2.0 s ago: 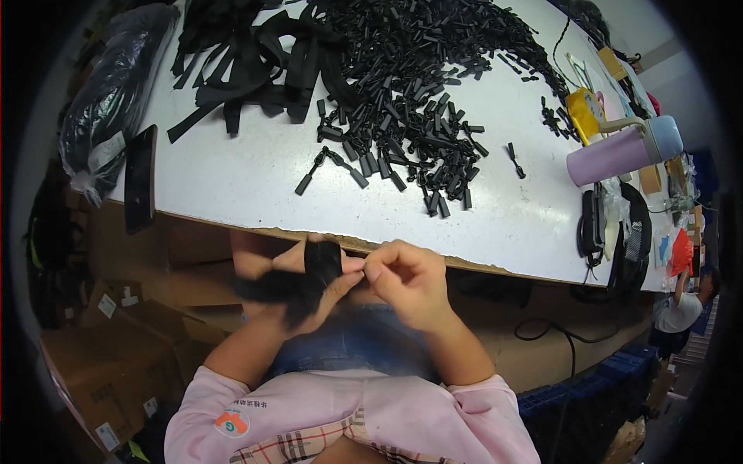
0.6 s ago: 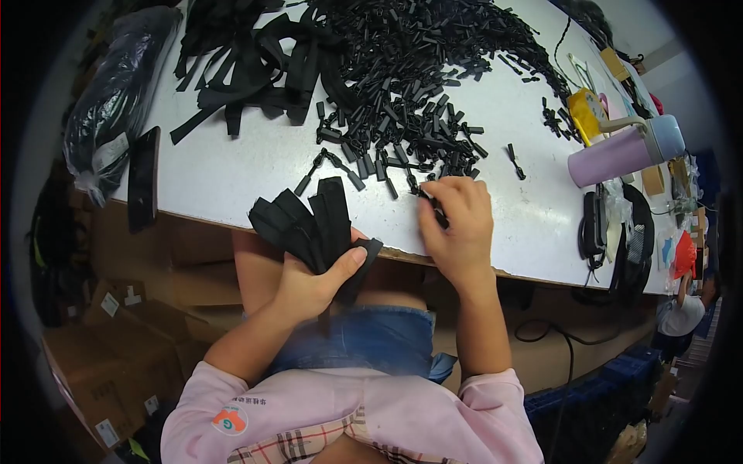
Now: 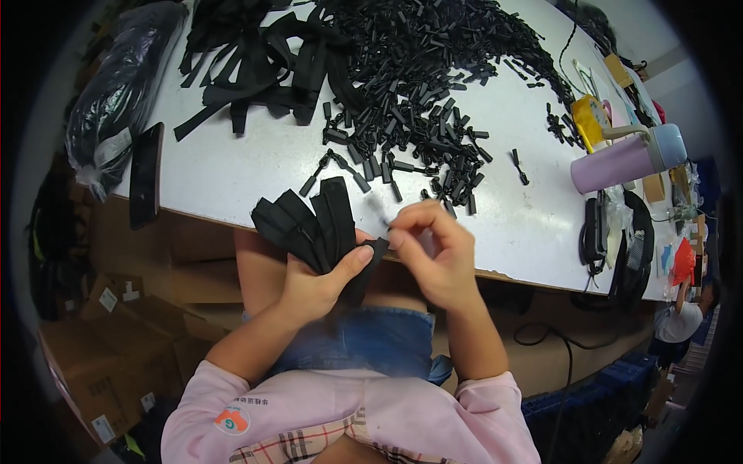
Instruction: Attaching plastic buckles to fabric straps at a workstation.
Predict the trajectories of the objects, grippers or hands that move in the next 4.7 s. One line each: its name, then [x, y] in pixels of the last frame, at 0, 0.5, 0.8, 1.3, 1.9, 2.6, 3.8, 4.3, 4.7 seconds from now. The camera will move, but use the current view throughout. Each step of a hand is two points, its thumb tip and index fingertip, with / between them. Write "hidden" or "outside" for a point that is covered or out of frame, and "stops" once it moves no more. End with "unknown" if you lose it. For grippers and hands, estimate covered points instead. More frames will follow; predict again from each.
bundle of black fabric straps: [316, 235] [314, 239] [309, 241] [314, 238] [312, 242] [306, 237] [323, 232] [342, 241] [331, 244]
black plastic buckle with pull tab: [380, 213] [377, 227] [376, 231] hidden hidden hidden hidden hidden hidden
left hand: [367, 250]/[368, 240] [368, 255]/[368, 241] [367, 255]/[365, 233] [365, 260]/[371, 244] [365, 261]/[372, 239] [361, 257]/[362, 249] [348, 232]/[355, 247] [360, 277]/[383, 244] [372, 285]/[368, 260]
right hand: [400, 234]/[402, 228] [386, 252]/[388, 245] [380, 257]/[383, 248] [384, 263]/[386, 262] [378, 261]/[377, 262] [367, 266]/[376, 263] [381, 293]/[382, 291] [357, 291]/[361, 286] [378, 270]/[382, 264]

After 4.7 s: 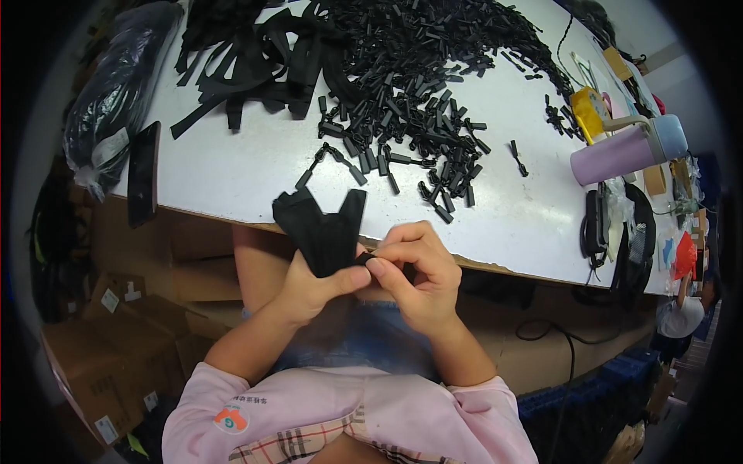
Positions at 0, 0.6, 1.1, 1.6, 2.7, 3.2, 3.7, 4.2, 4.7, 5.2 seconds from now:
bundle of black fabric straps: [325, 238] [299, 254] [301, 230] [314, 233] [324, 234] [313, 237] [317, 236] [312, 237] [305, 230] [311, 227]
black plastic buckle with pull tab: [441, 212] [441, 212] [441, 212] [428, 211] [398, 213] [372, 239] hidden hidden hidden hidden
left hand: [367, 279]/[363, 254] [355, 261]/[354, 251] [348, 245]/[343, 233] [357, 251]/[351, 238] [372, 255]/[374, 242] [365, 256]/[366, 233] [367, 259]/[372, 239] [367, 256]/[371, 236] [355, 248]/[358, 243] [342, 253]/[341, 241]
right hand: [373, 263]/[377, 257] [376, 241]/[377, 233] [413, 220]/[417, 191] [426, 222]/[435, 212] [393, 258]/[387, 238] [382, 258]/[385, 248] [385, 260]/[387, 259] [381, 255]/[381, 255] [369, 257]/[375, 251] [344, 256]/[346, 227]

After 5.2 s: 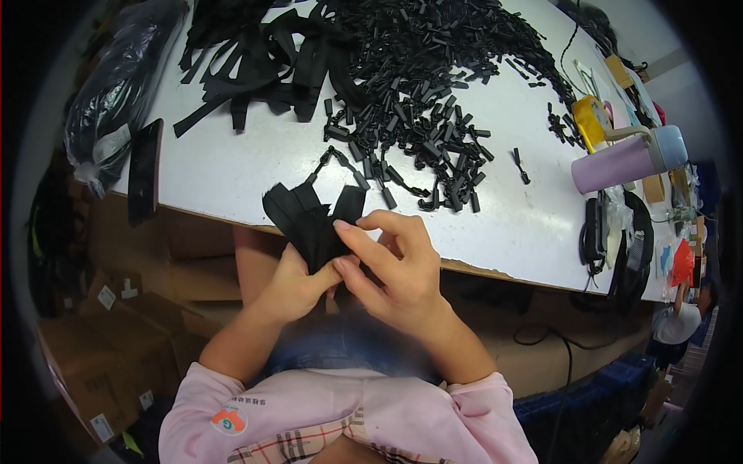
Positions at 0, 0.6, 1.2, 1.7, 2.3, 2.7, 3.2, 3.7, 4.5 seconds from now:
bundle of black fabric straps: [316, 230] [313, 239] [339, 240] [309, 245] [306, 235] [315, 235] [319, 238] [306, 239] [310, 236]
black plastic buckle with pull tab: hidden hidden hidden hidden hidden [443, 206] [373, 229] [369, 247] hidden
left hand: [346, 257]/[345, 244] [349, 254]/[357, 269] [365, 279]/[372, 278] [362, 268]/[362, 259] [352, 249]/[358, 244] [362, 253]/[362, 245] [366, 259]/[363, 244] [363, 260]/[356, 238] [366, 269]/[365, 246]
right hand: [348, 260]/[352, 231] [392, 288]/[391, 277] [366, 262]/[371, 240] [380, 268]/[380, 268] [418, 209]/[419, 201] [427, 204]/[432, 198] [388, 258]/[381, 243] [377, 266]/[381, 251] [386, 260]/[385, 263]

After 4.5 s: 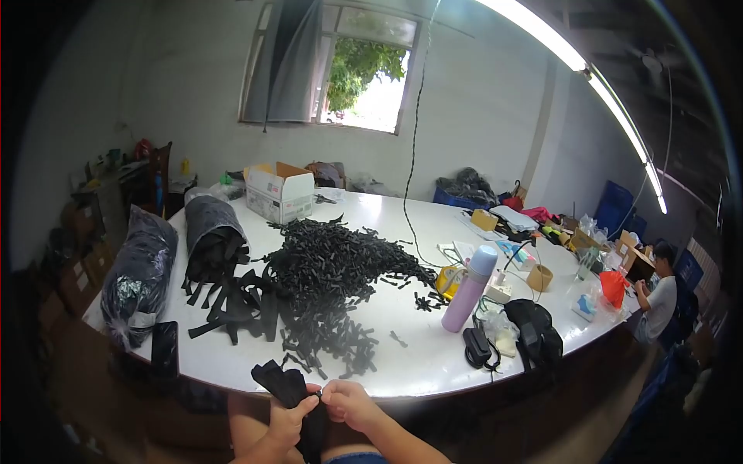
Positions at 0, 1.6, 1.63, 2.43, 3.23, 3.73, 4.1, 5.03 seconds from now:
left hand: [317, 399]/[314, 390] [299, 391]/[301, 392] [300, 391]/[302, 392] [309, 401]/[308, 404] [317, 412]/[316, 406] [318, 404]/[318, 403] [309, 396]/[310, 394] [320, 396]/[316, 393]
right hand: [326, 394]/[326, 397] [310, 426]/[314, 424] [311, 421]/[315, 420] [316, 428]/[324, 424] [318, 407]/[322, 401] [325, 401]/[322, 402] [327, 384]/[331, 378] [328, 397]/[327, 393]

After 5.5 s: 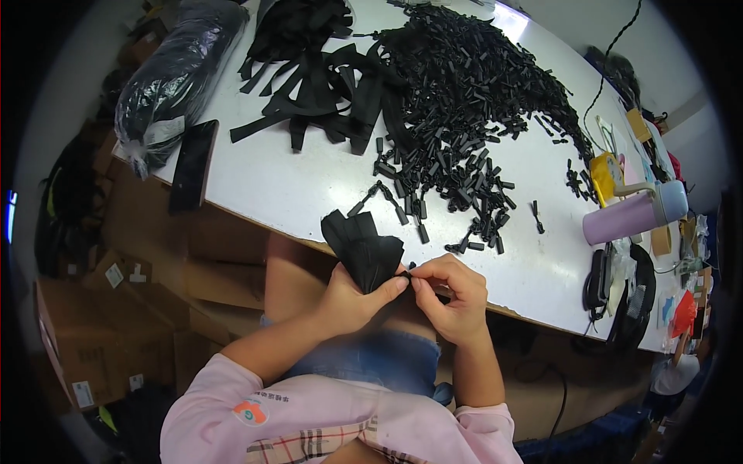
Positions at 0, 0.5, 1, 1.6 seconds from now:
bundle of black fabric straps: [366, 252] [359, 245] [351, 254] [355, 248]

